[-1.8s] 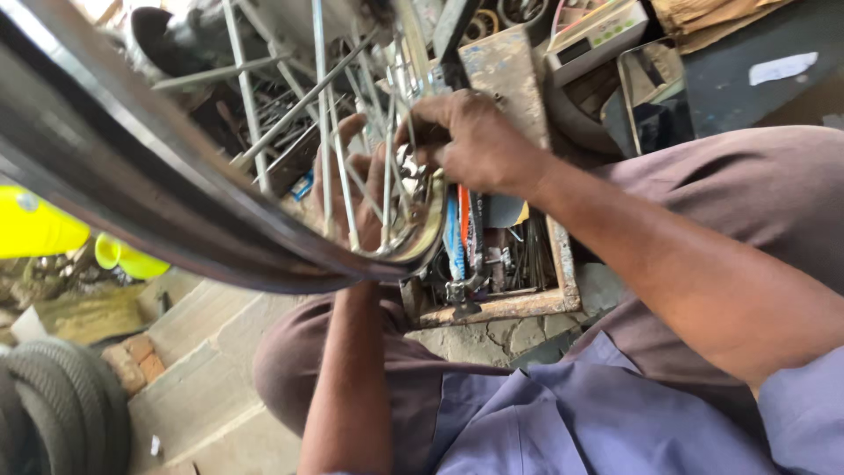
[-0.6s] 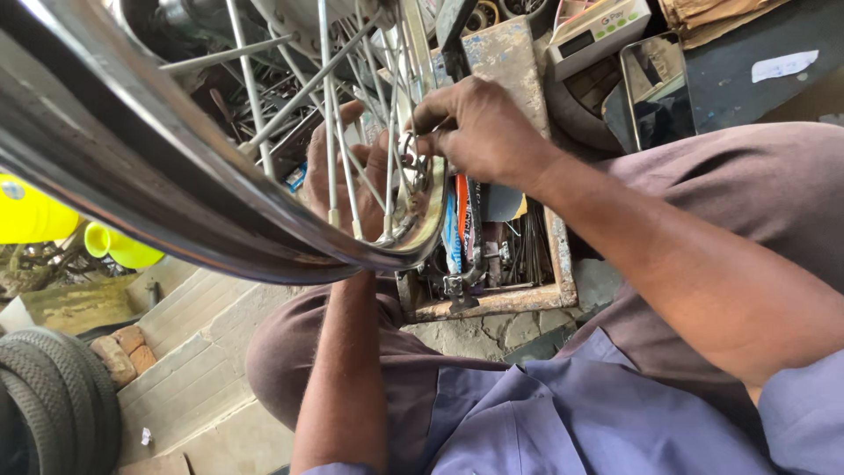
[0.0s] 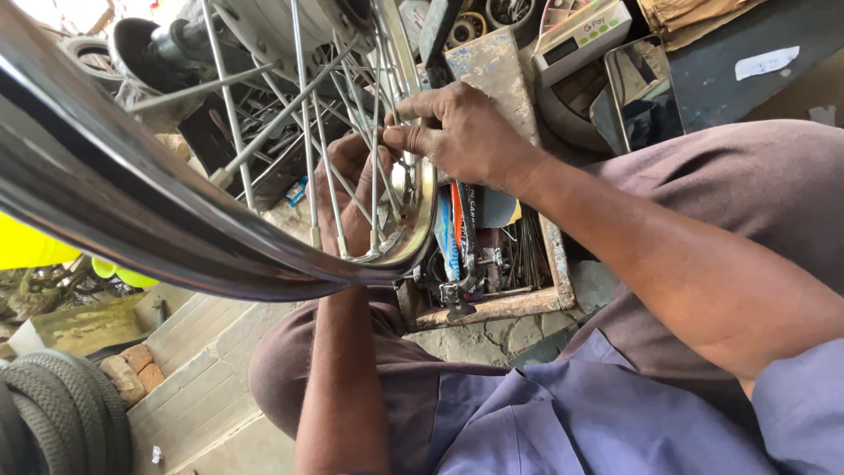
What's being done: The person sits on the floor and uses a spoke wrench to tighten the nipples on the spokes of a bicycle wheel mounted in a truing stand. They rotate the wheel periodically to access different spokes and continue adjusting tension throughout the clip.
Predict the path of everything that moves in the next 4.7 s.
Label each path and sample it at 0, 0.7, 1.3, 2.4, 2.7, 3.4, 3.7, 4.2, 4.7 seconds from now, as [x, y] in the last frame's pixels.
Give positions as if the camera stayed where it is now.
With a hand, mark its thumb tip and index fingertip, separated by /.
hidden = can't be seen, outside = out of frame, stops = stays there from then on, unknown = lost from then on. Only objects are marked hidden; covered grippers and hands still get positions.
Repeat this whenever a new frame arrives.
ring-shaped metal spoke wrench: [393, 132] [393, 132] hidden [401, 156] [421, 149] [403, 158] [405, 139] [408, 156] [412, 129]
left hand: [380, 155]/[378, 139] [387, 163]/[383, 140] [374, 172]/[383, 137] [376, 166]/[381, 130] [381, 164]/[374, 126] [383, 157]/[349, 116] [384, 149]/[340, 115] [386, 150]/[350, 120] [378, 150]/[351, 120]
right hand: [378, 143]/[389, 112] [387, 147]/[397, 114] [409, 94]/[433, 100] [393, 180]/[394, 123] [425, 162]/[411, 123] [403, 157]/[388, 142] [416, 138]/[400, 119] [420, 160]/[408, 139] [408, 136]/[405, 110]

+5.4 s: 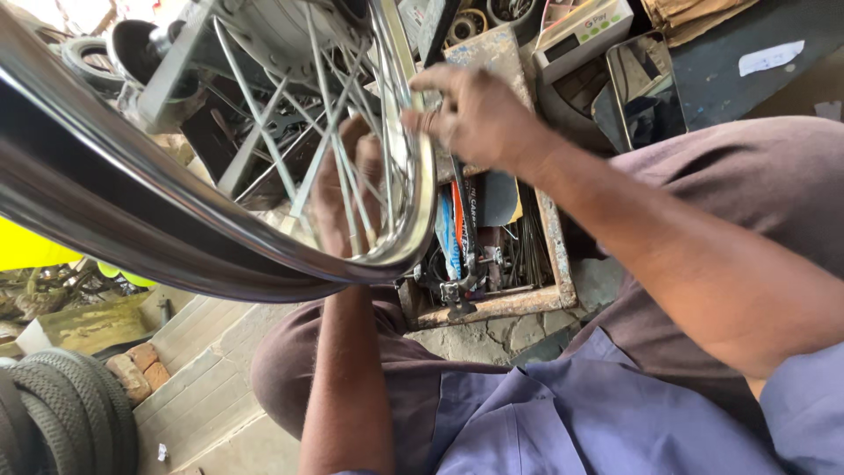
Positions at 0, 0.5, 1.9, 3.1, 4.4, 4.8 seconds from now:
chrome spoked wheel: [237, 152] [238, 152] [240, 148] [243, 148] [252, 149] [262, 143]
ring-shaped metal spoke wrench: [415, 106] [402, 133] [402, 129] hidden [409, 126] [434, 114]
left hand: [362, 156]/[359, 126] [384, 158]/[389, 142] [390, 159]/[396, 149] [375, 143]/[380, 150] [393, 154]/[391, 127] [241, 222]/[215, 180]
right hand: [401, 114]/[414, 86] [394, 154]/[403, 116] [397, 138]/[410, 143] [418, 87]/[438, 114] [396, 129]/[406, 110] [460, 92]/[478, 78]

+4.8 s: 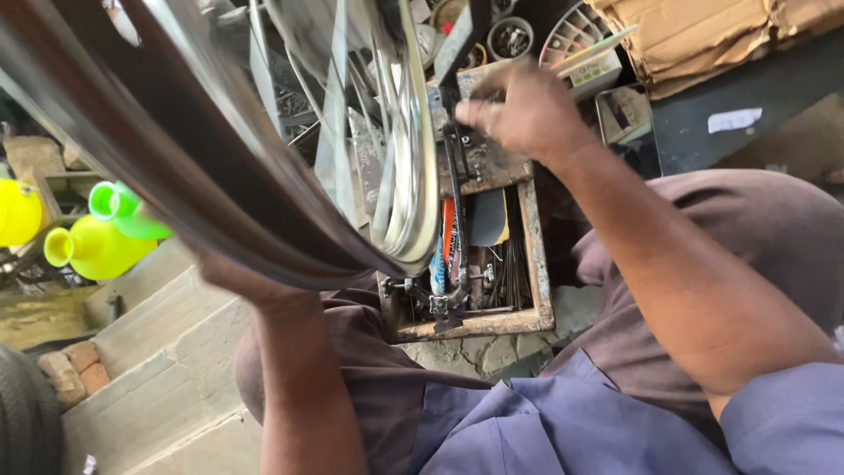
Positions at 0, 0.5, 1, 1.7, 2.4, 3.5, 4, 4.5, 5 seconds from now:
chrome spoked wheel: [270, 139] [300, 133] [313, 133] [317, 134] [321, 137] [335, 150] [339, 156] [370, 121] [345, 128]
ring-shaped metal spoke wrench: [435, 133] [459, 124] [466, 120] [467, 121] [468, 119] hidden hidden hidden [477, 123]
left hand: [241, 215]/[217, 169] [268, 191]/[295, 167] [297, 185]/[320, 174] [396, 225]/[380, 208] [414, 240]/[414, 230] [370, 244]/[333, 229] [305, 200]/[304, 210] [412, 223]/[409, 209] [392, 224]/[402, 214]
right hand: [462, 116]/[478, 105] [447, 143]/[472, 123] [449, 143]/[467, 125] [448, 142]/[463, 126] [449, 139]/[464, 124] [445, 131]/[462, 119] [449, 128]/[465, 119] [451, 130]/[468, 115] [471, 139]/[480, 115]

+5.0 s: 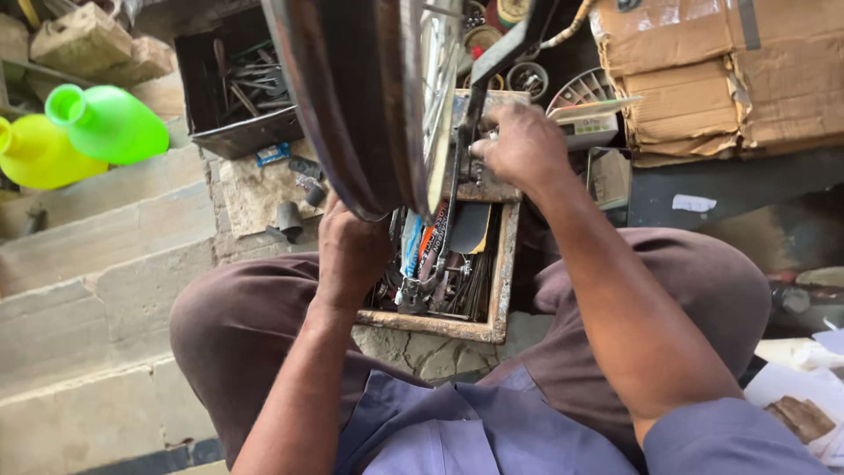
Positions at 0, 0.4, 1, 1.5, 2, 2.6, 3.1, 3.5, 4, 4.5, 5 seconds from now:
chrome spoked wheel: [369, 99] [347, 92] [331, 107] [376, 85] [405, 69] [434, 75] [429, 53] [413, 58] [411, 58] [417, 55] [426, 63]
ring-shaped metal spoke wrench: [483, 140] [432, 147] [430, 158] [441, 160] hidden hidden hidden [466, 150] hidden hidden hidden
left hand: [384, 202]/[397, 196] [391, 182]/[391, 158] [396, 189]/[399, 164] [404, 175]/[407, 153] [419, 185]/[403, 151] [426, 182]/[420, 156] [422, 170]/[397, 115] [404, 165]/[399, 140] [420, 177]/[402, 147] [401, 159]/[403, 144] [395, 156]/[404, 148]
right hand: [473, 152]/[487, 134] [429, 154]/[426, 123] [437, 154]/[430, 137] [434, 172]/[437, 141] [459, 144]/[439, 135] [459, 165]/[457, 157] [446, 156]/[452, 153] [458, 132]/[455, 114] [449, 149]/[438, 135] [450, 153]/[441, 141] [448, 148]/[444, 145]

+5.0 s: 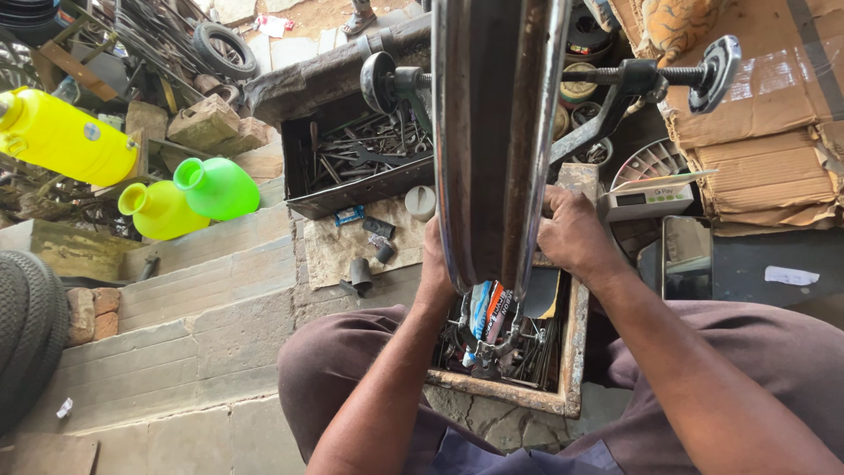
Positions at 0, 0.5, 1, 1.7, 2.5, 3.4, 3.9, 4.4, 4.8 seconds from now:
chrome spoked wheel: [498, 142] [438, 149] [417, 146] [411, 154] [395, 145] [469, 128] [477, 130] [479, 133] [481, 137]
ring-shaped metal spoke wrench: hidden [501, 219] [501, 216] [496, 218] [496, 222] [523, 208] [533, 194] [526, 223] hidden
left hand: [467, 223]/[475, 215] [469, 246]/[472, 222] [487, 212]/[477, 201] [486, 213]/[478, 223] [476, 211]/[463, 212] [458, 224]/[457, 196] [478, 243]/[470, 206] [481, 236]/[479, 202] [485, 243]/[483, 212]
right hand: [518, 217]/[515, 214] [500, 226]/[493, 209] [502, 223]/[504, 202] [501, 218]/[504, 200] [498, 228]/[495, 205] [521, 217]/[511, 200] [537, 195]/[538, 178] [521, 231]/[518, 219] [520, 232]/[519, 216]

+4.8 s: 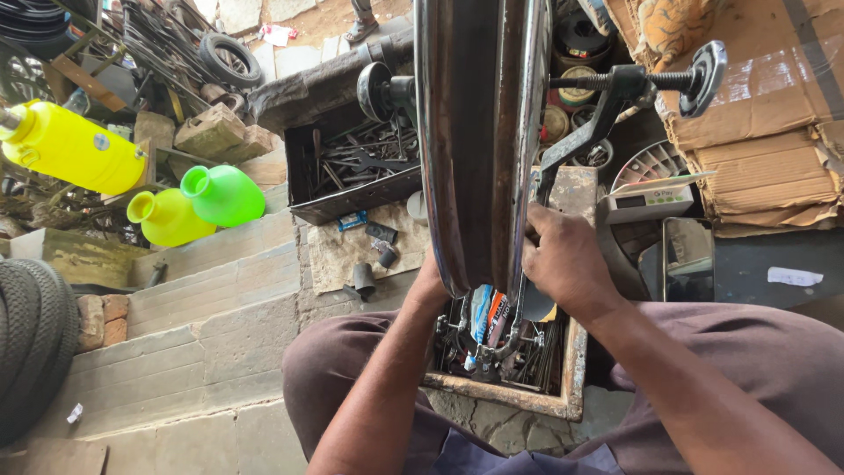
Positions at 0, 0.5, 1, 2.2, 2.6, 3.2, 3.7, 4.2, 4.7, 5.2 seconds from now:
chrome spoked wheel: [480, 142] [486, 146] [477, 150] [474, 147] [473, 147] [473, 146] [452, 145] [453, 156] [490, 143] [503, 144]
ring-shaped metal spoke wrench: hidden hidden hidden hidden hidden hidden [536, 190] [533, 213] [535, 208] [545, 210]
left hand: [485, 247]/[483, 216] [490, 250]/[486, 224] [486, 261]/[488, 226] [485, 254]/[489, 225] [487, 259]/[483, 218] [474, 234]/[468, 200] [475, 234]/[476, 209] [389, 207]/[423, 205] [460, 283]/[464, 258] [471, 272]/[461, 247]
right hand: [519, 235]/[518, 220] [510, 241]/[514, 219] [517, 236]/[510, 218] [514, 241]/[511, 223] [508, 237]/[513, 220] [512, 237]/[500, 217] [536, 190]/[538, 168] [538, 217]/[534, 198] [540, 211]/[532, 192] [545, 210]/[537, 189]

